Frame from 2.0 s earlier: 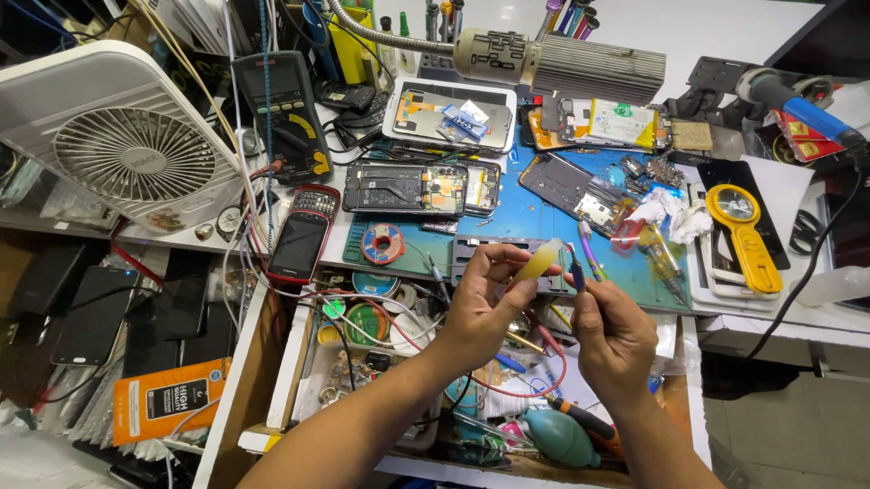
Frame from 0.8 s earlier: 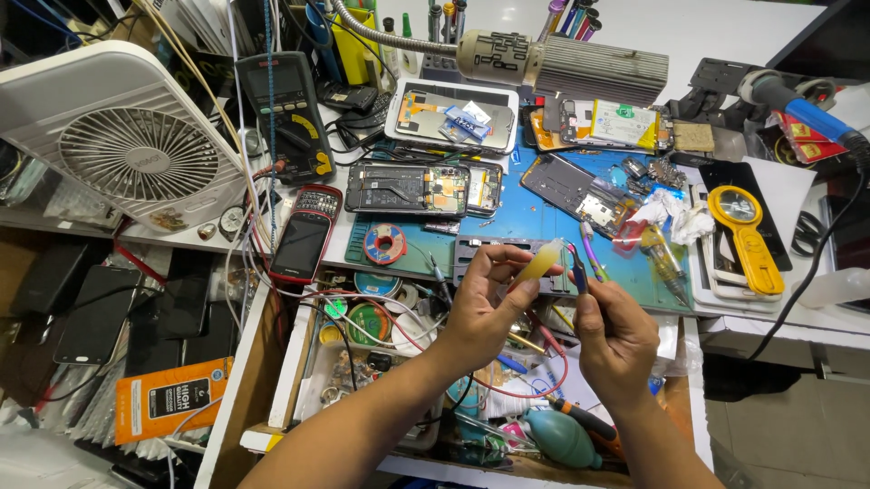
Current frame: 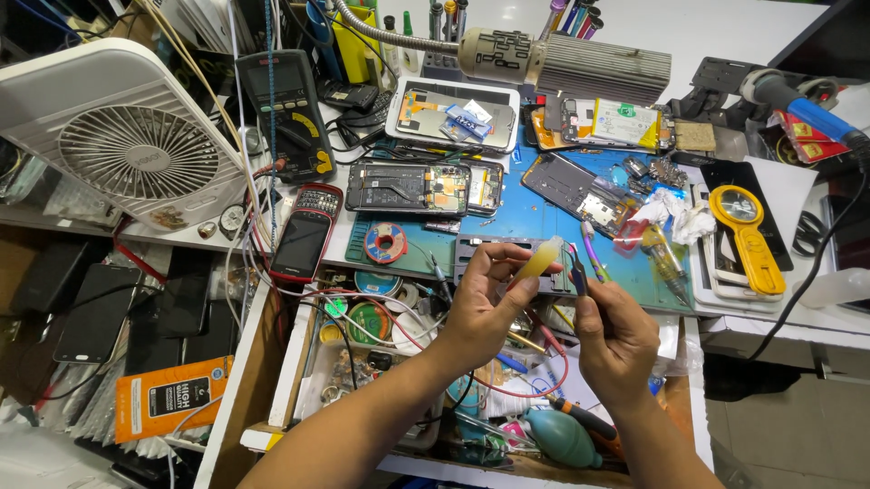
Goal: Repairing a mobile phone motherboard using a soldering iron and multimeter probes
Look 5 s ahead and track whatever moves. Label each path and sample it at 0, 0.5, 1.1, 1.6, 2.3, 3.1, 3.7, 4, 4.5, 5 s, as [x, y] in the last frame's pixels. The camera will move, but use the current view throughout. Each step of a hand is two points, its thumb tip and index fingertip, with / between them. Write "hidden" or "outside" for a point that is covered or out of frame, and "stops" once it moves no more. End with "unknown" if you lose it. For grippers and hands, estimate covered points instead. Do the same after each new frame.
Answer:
yellow flux syringe tube: [540, 259] [539, 259] [515, 199] [527, 174] stops
metal tweezers: [578, 277] [581, 278] [687, 256] [667, 301] [641, 294] [587, 309] stops
left hand: [533, 282]/[530, 262] [533, 279]/[529, 261] [523, 217]/[523, 197] [528, 192]/[523, 169] [523, 242]/[520, 193] [520, 290]/[533, 276] stops
right hand: [585, 301]/[576, 280] [588, 304]/[578, 280] [673, 287]/[682, 260] [665, 289]/[688, 262] [621, 282]/[611, 265] [570, 293]/[564, 290] stops

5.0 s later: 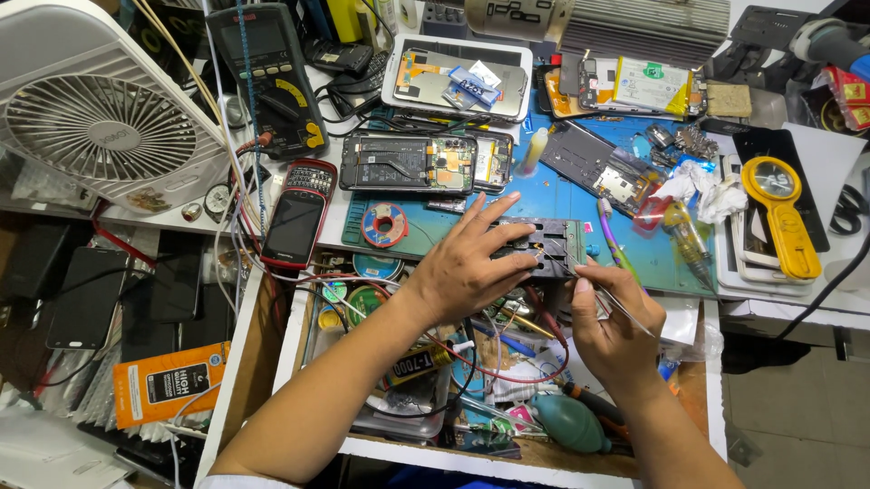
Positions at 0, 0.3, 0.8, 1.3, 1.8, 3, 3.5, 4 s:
metal tweezers: [604, 293] [610, 295] [620, 281] [620, 280] [622, 282] [620, 281] [625, 282] [561, 332]
left hand: [530, 274]/[541, 260] [530, 274]/[540, 261] [531, 274]/[540, 260] [529, 274]/[539, 262] [531, 273]/[538, 261] [531, 274]/[539, 261] [530, 273]/[540, 260] [541, 298]/[552, 276]
right hand: [586, 278]/[578, 271] [590, 276]/[581, 272] [603, 270]/[588, 268] [599, 269]/[585, 269] [601, 270]/[588, 269] [601, 267]/[594, 262] [607, 267]/[601, 261] [532, 308]/[536, 297]

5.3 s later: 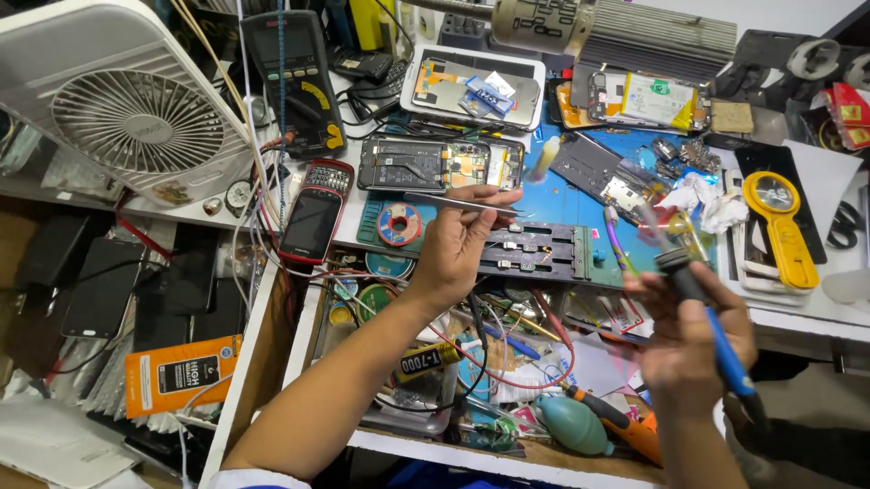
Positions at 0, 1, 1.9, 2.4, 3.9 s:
metal tweezers: [462, 204] [498, 228] stops
blue-handled soldering iron: [707, 321] [648, 338] [641, 328] stops
left hand: [493, 212]/[497, 195] [516, 239]/[529, 235] [518, 242]/[524, 237] [518, 244]/[526, 238] [521, 245]/[531, 241]
right hand: [684, 304]/[698, 269] [617, 317]/[623, 316] [608, 310]/[619, 310] stops

